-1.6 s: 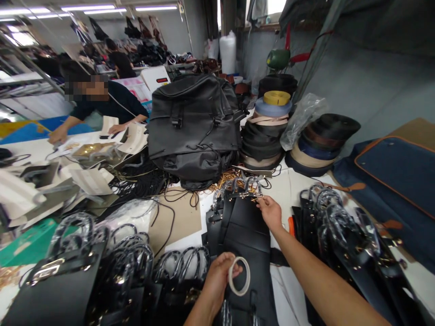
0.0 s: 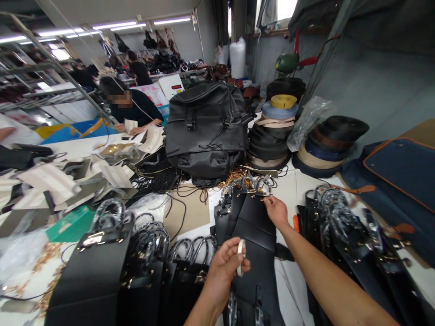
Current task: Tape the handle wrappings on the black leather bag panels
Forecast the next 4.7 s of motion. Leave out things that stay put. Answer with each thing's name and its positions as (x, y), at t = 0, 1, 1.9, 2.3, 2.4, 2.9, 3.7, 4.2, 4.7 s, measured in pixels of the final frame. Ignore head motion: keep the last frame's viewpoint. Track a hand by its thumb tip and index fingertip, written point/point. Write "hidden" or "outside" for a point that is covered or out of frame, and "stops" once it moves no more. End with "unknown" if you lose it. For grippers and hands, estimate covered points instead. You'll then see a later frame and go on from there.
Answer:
white tape roll: (241, 257) (231, 278) (232, 283) (237, 294) (236, 290) (246, 272) (246, 269) (242, 270) (237, 272)
black leather bag panel: (254, 249) (247, 287) (235, 255) stops
black leather bag panel: hidden (257, 216) (257, 216) (257, 216) (257, 216) (257, 216) (258, 225) stops
left hand: (242, 254)/(240, 243) (239, 293)/(228, 267) (238, 297)/(238, 269) (240, 274)/(240, 272) (239, 270)/(238, 270) (237, 252)/(237, 257) (237, 254)/(236, 257) unknown
right hand: (267, 200)/(264, 202) (234, 227)/(233, 221) (237, 279)/(238, 286) (237, 271)/(241, 278) (237, 268)/(240, 274) (253, 220)/(251, 224) (253, 193)/(253, 198) unknown

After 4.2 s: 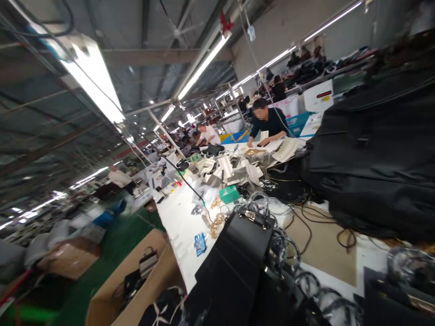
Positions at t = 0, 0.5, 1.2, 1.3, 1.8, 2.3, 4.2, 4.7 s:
black leather bag panel: outside outside outside outside outside outside (233, 272) (233, 272)

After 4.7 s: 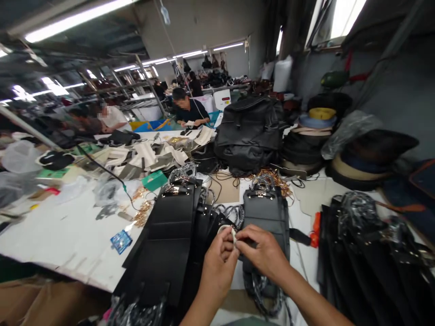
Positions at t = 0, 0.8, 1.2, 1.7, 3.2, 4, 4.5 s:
white tape roll: (228, 238) (252, 242) (258, 233) (259, 237) (256, 235) (252, 229) (250, 225)
black leather bag panel: (266, 231) (266, 231) (266, 231) (266, 231) (266, 231) (281, 248) (287, 244)
left hand: (239, 249)/(232, 230) (253, 228)/(254, 235) (255, 221)/(254, 225) (254, 226)/(254, 229) (252, 225)/(254, 230) (255, 232)/(250, 223) (257, 235)/(254, 220)
right hand: (239, 244)/(236, 244) (252, 229)/(253, 234) (261, 195)/(260, 200) (262, 191)/(261, 193) (260, 192)/(261, 196) (298, 208)/(300, 211) (260, 232)/(257, 231)

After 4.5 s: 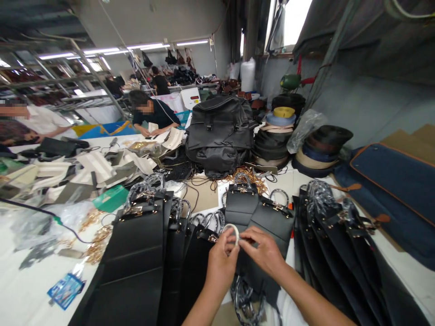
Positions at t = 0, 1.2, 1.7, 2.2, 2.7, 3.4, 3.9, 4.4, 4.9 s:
white tape roll: (230, 237) (244, 245) (248, 248) stops
black leather bag panel: (238, 216) (238, 216) (238, 216) (238, 216) (238, 216) (238, 216) (238, 216) (234, 218) (235, 225)
left hand: (238, 247)/(234, 230) (239, 230)/(241, 235) (242, 235)/(244, 238) (243, 236)/(245, 239) (243, 236)/(245, 239) (243, 236)/(245, 239) (243, 236)/(245, 240) (243, 237)/(245, 240) (245, 236)/(248, 243)
right hand: (241, 244)/(238, 242) (242, 197)/(242, 202) (245, 194)/(244, 194) (244, 188)/(244, 191) (246, 186)/(246, 189) (242, 188)/(242, 190) (243, 189)/(243, 191) (243, 190)/(242, 192) (244, 197)/(240, 198)

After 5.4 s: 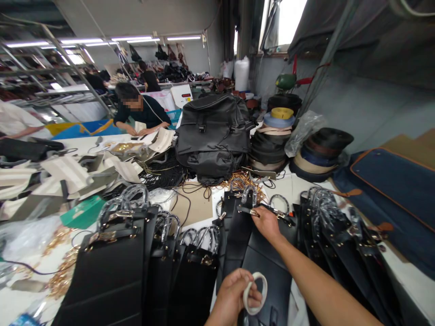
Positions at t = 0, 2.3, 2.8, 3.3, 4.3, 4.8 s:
white tape roll: (255, 293) hidden hidden hidden (227, 295) (244, 266)
black leather bag panel: (271, 267) (246, 240) outside (103, 303) stops
right hand: (254, 214)/(251, 216) (275, 250)/(259, 239) (79, 310)/(97, 289) (154, 271)/(167, 248) (225, 276)/(228, 280) (236, 209)/(236, 214)

